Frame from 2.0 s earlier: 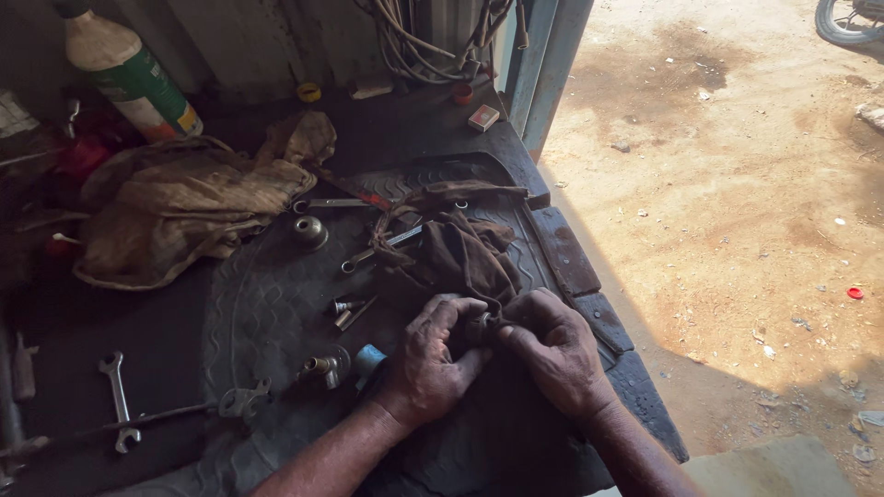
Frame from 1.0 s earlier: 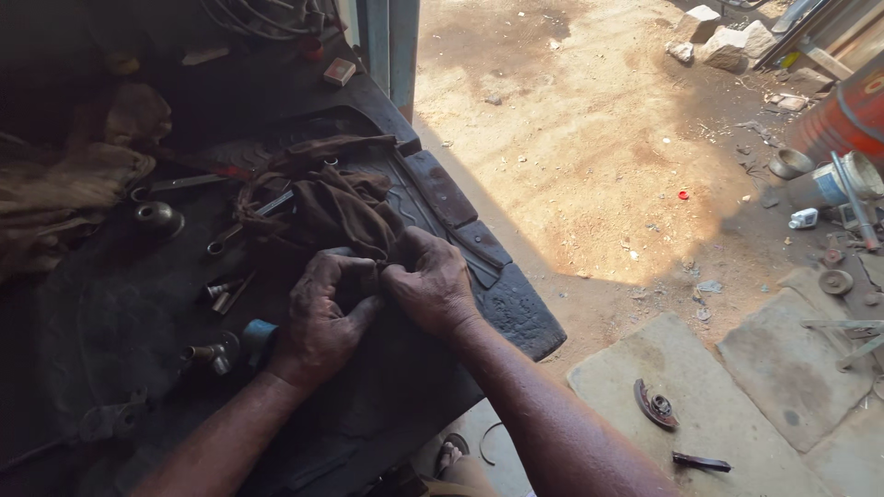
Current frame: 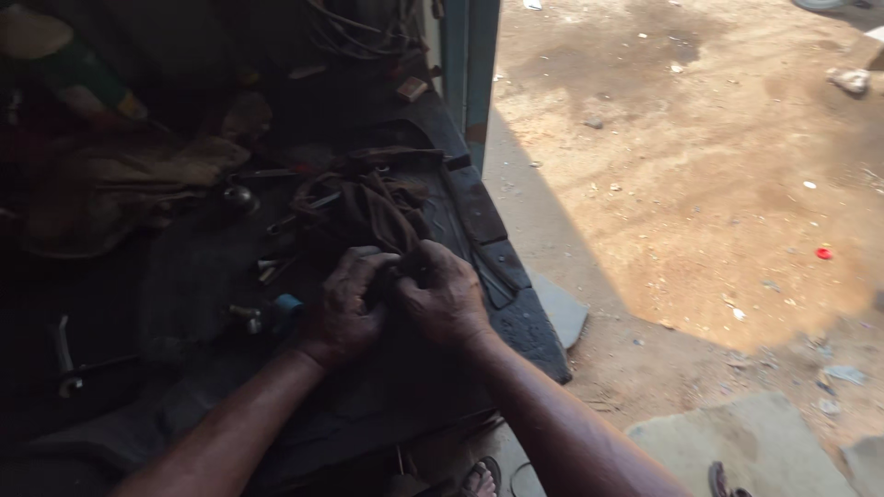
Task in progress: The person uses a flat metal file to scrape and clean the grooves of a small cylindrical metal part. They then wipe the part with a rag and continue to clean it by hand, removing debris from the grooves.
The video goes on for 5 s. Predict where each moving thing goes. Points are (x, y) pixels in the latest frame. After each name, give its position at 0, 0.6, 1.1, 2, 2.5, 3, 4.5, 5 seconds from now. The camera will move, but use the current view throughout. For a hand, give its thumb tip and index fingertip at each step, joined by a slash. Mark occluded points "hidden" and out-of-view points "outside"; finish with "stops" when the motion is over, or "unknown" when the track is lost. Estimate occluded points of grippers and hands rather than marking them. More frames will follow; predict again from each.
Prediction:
small cylindrical metal part: (388, 280) (384, 280) (381, 279) (378, 280) (379, 280) (379, 279) (387, 287) (371, 283)
dark brown rag: (373, 213) (366, 211) (364, 212) (363, 209) (365, 209) (365, 208) (392, 202) (362, 207)
left hand: (386, 294)/(396, 256) (387, 292)/(391, 256) (383, 291)/(386, 255) (378, 296)/(384, 256) (379, 293)/(385, 257) (380, 294)/(386, 258) (398, 305)/(381, 267) (381, 293)/(383, 271)
right hand: (402, 278)/(409, 267) (401, 277)/(408, 267) (396, 279)/(403, 270) (394, 282)/(399, 271) (394, 281)/(400, 271) (395, 281)/(398, 272) (445, 166)/(438, 172) (381, 299)/(366, 269)

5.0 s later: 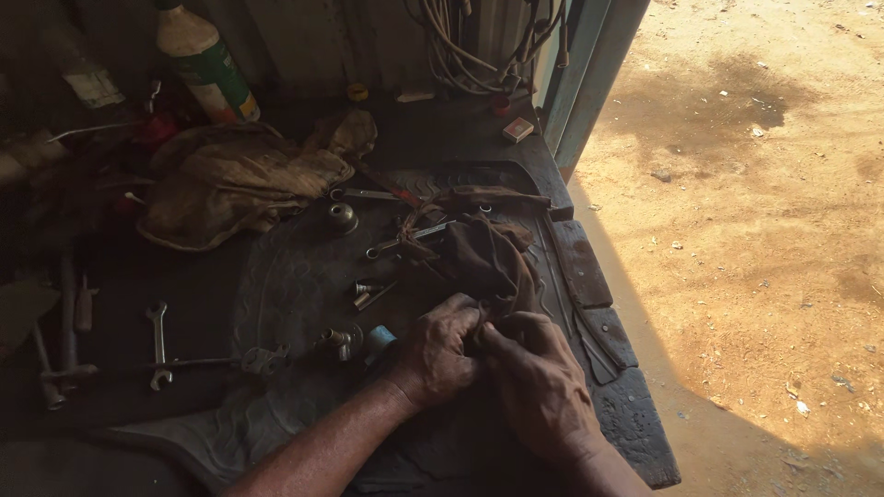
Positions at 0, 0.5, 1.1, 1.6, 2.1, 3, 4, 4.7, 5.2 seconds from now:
dark brown rag: (486, 260) (488, 266) (484, 260) (489, 264) (485, 266) (510, 266) (469, 176) (459, 179) (459, 179)
left hand: (487, 348)/(490, 325) (482, 353)/(495, 326) (500, 355)/(495, 326) (504, 359)/(488, 324) (487, 347)/(477, 328) (499, 367)/(501, 317) (497, 361)/(495, 321) (479, 368)/(472, 318) (343, 239)/(338, 234)
right hand: (493, 359)/(481, 324) (523, 387)/(498, 353) (503, 341)/(485, 334) (508, 353)/(497, 335) (513, 399)/(496, 358) (583, 276)/(571, 264) (500, 159)/(506, 114) (519, 310)/(529, 300) (525, 331)/(526, 317)

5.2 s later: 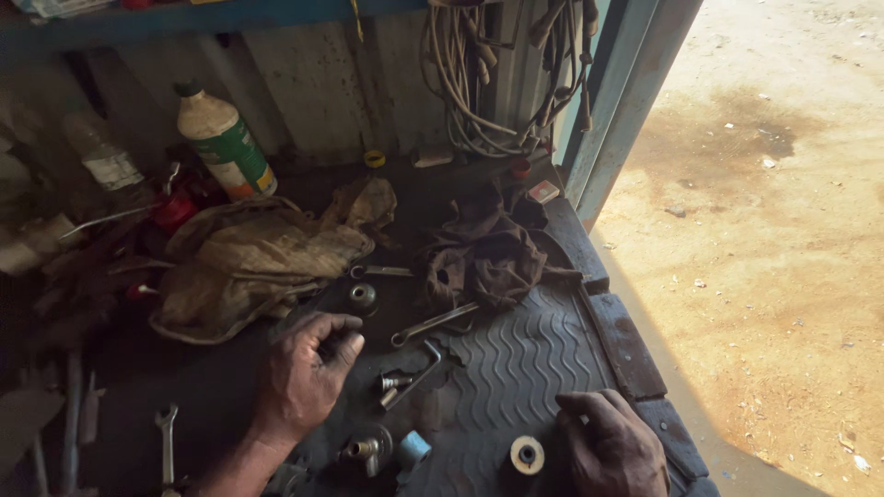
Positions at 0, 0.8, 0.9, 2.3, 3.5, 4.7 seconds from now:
small cylindrical metal part: (526, 456) (526, 456) (526, 456) (526, 456) hidden (543, 473)
dark brown rag: (486, 257) (492, 235) (485, 235) (342, 205) (376, 231) (376, 231)
long flat metal file: hidden hidden hidden hidden (574, 449) (580, 488)
left hand: (366, 333)/(360, 325) (493, 274)/(499, 264) (478, 242)/(482, 237) (432, 246)/(438, 220) (555, 441)/(549, 384) outside/(537, 454)
right hand: (566, 422)/(566, 404) (567, 414)/(572, 402) (567, 418)/(570, 406) (564, 407)/(568, 390) outside/(597, 423) outside/(595, 481)

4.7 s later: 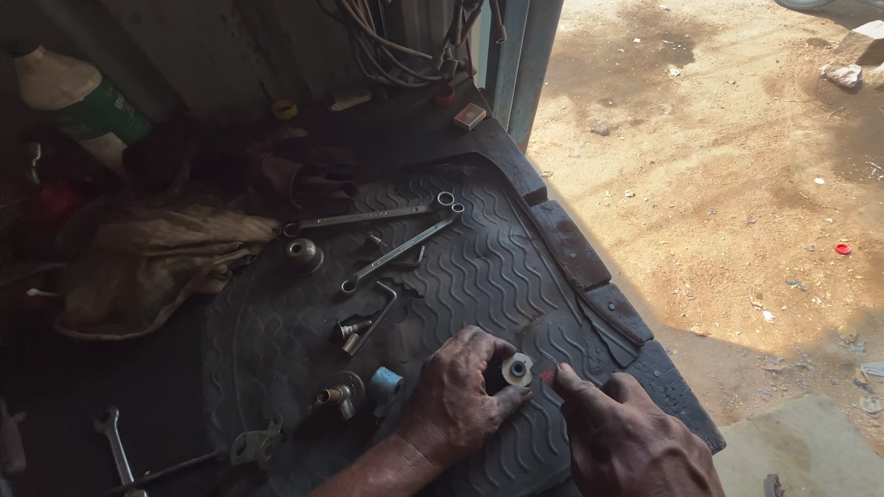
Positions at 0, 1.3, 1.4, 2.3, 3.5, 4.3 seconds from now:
small cylindrical metal part: (515, 370) (515, 373) (515, 372) (512, 370) (509, 357) (496, 359)
long flat metal file: (550, 377) (543, 373) (543, 369) (539, 361) (537, 341) (532, 335)
right hand: (571, 415)/(562, 367) (571, 402)/(553, 365) (565, 395)/(548, 356) (574, 387)/(555, 357) (577, 364)/(540, 341) (574, 347)/(533, 340)

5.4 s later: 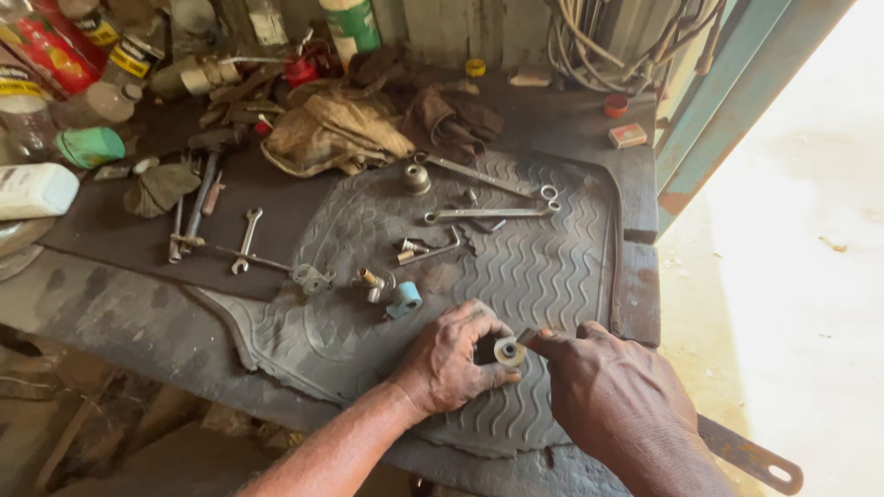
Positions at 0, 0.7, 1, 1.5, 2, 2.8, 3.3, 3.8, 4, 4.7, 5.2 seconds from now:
left hand: (518, 376)/(506, 339) (511, 375)/(506, 334) (522, 378)/(501, 330) (525, 375)/(502, 336) (524, 373)/(507, 336) (528, 372)/(502, 328) (529, 371)/(501, 330) (523, 370)/(510, 331) (516, 364)/(514, 325) (526, 370)/(509, 320) (523, 364)/(517, 330)
right hand: (575, 368)/(540, 340) (578, 372)/(551, 350) (555, 381)/(539, 355) (561, 363)/(538, 352) (564, 350)/(535, 337) (550, 368)/(532, 351) (556, 361)/(528, 347) (566, 370)/(539, 355) (566, 359)/(533, 345) (560, 359)/(539, 342) (556, 362)/(540, 345)

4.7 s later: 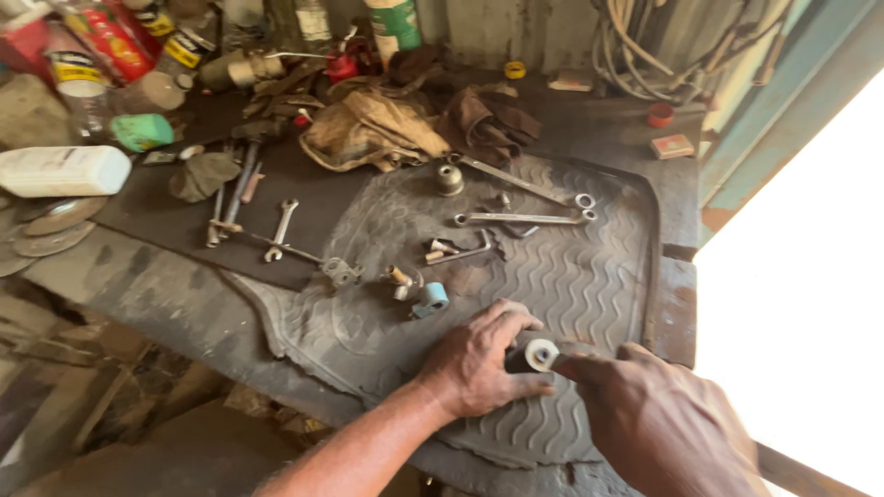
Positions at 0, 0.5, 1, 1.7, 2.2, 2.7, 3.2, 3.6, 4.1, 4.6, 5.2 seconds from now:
long flat metal file: (564, 362) (561, 353) (560, 342) (564, 346) (559, 344) (564, 351) (562, 342) (563, 342) (563, 350) (564, 347) (563, 335)
right hand: (584, 377)/(562, 357) (579, 380)/(563, 360) (585, 355)/(560, 345) (577, 355)/(562, 341) (595, 366)/(562, 352) (587, 379)/(574, 365) (584, 362)/(565, 348) (577, 352)/(560, 339) (586, 380)/(573, 360) (582, 368)/(571, 357) (577, 344)/(559, 331)

